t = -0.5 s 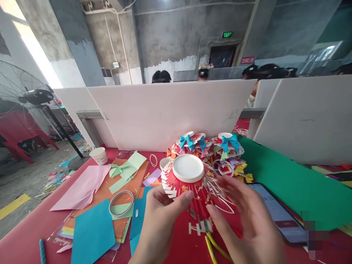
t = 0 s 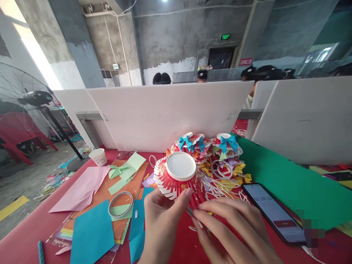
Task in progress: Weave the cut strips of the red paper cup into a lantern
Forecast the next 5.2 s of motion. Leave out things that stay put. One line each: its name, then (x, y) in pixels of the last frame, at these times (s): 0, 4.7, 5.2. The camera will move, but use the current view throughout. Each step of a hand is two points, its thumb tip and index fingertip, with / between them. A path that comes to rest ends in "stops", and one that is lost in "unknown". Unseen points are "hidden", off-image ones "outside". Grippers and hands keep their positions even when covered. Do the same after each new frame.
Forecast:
red paper cup with cut strips: (179, 176) (211, 190) (205, 183)
left hand: (192, 187)/(191, 185) (218, 228)/(225, 223) (210, 214)/(211, 213)

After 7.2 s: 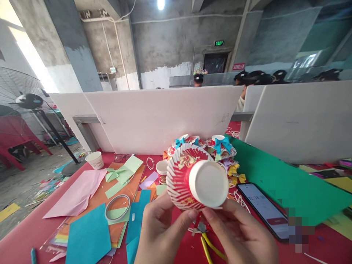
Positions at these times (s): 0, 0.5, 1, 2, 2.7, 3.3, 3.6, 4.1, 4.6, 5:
red paper cup with cut strips: (198, 180) (193, 182) (200, 177) (206, 187) (183, 179) (181, 178) (184, 178) (188, 180) (186, 180) (185, 182)
left hand: (200, 205)/(202, 198) (198, 204)/(199, 211) (197, 200)/(201, 194) (197, 199)/(204, 202) (194, 195)/(196, 200) (192, 201)/(193, 200) (196, 202)/(197, 207) (196, 207)/(201, 208) (196, 207)/(197, 210) (192, 196)/(194, 199)
right hand: (204, 204)/(207, 204) (202, 207)/(206, 208) (206, 199)/(212, 200) (204, 200)/(203, 176) (206, 208)/(201, 209) (195, 204)/(196, 211) (195, 204)/(199, 204) (197, 206)/(196, 211) (194, 209)/(194, 221) (192, 208)/(198, 222)

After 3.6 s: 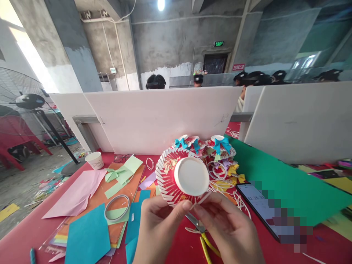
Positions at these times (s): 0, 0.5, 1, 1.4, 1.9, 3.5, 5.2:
red paper cup with cut strips: (184, 177) (188, 179) (186, 179) (185, 181) (183, 181) (181, 181) (174, 190)
left hand: (195, 200)/(196, 204) (196, 204)/(200, 205) (195, 205)/(196, 207) (191, 194)/(194, 197) (196, 199)/(198, 198) (195, 198)/(195, 195) (185, 214)/(182, 208)
right hand: (194, 201)/(199, 202) (196, 204)/(195, 209) (194, 207)/(194, 218) (192, 205)/(197, 219) (191, 207)/(196, 222) (199, 213)/(201, 214) (212, 204)/(200, 195)

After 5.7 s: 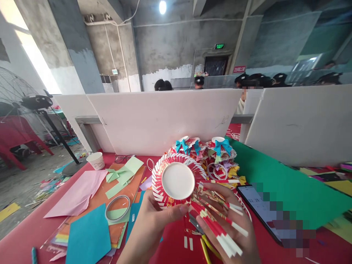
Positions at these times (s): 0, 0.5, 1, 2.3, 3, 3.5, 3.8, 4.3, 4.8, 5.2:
red paper cup with cut strips: (178, 183) (186, 187) (183, 188) (181, 188) (179, 186) (179, 185) (178, 185) (170, 187) (175, 188) (178, 188)
left hand: (193, 204)/(190, 189) (205, 212)/(198, 199) (204, 211)/(197, 194) (207, 209)/(202, 204) (198, 203)/(194, 193) (194, 201)/(192, 199) (194, 199)/(192, 198) (186, 193)/(175, 168) (191, 195)/(180, 169) (191, 207)/(191, 203)
right hand: (199, 212)/(205, 189) (204, 197)/(222, 187) (206, 196)/(227, 180) (207, 198)/(223, 180) (207, 201)/(211, 203) (210, 204)/(215, 200) unknown

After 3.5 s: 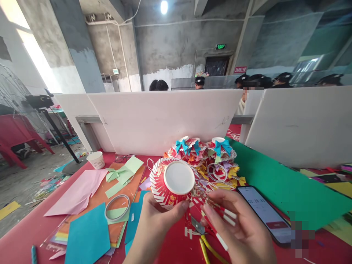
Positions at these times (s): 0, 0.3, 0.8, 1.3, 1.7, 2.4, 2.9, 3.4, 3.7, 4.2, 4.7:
red paper cup with cut strips: (175, 183) (175, 183) (167, 185) (171, 186) (175, 186) (175, 186) (166, 185) (161, 184) (159, 188) (160, 188) (171, 188)
left hand: (190, 198)/(188, 197) (190, 197)/(188, 196) (182, 191)/(172, 167) (187, 193)/(177, 168) (187, 204)/(187, 200) (187, 203)/(187, 209) (182, 197)/(180, 197) (177, 194)/(176, 196) (179, 196)/(172, 200) (183, 201)/(175, 209) (186, 202)/(188, 204)

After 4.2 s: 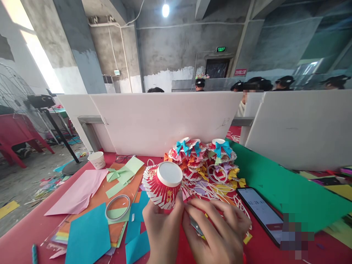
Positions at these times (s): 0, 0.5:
red paper cup with cut strips: (166, 183) (178, 183)
left hand: (188, 195)/(180, 202) (192, 194)/(193, 196)
right hand: (188, 205)/(186, 207) (198, 206)/(194, 207)

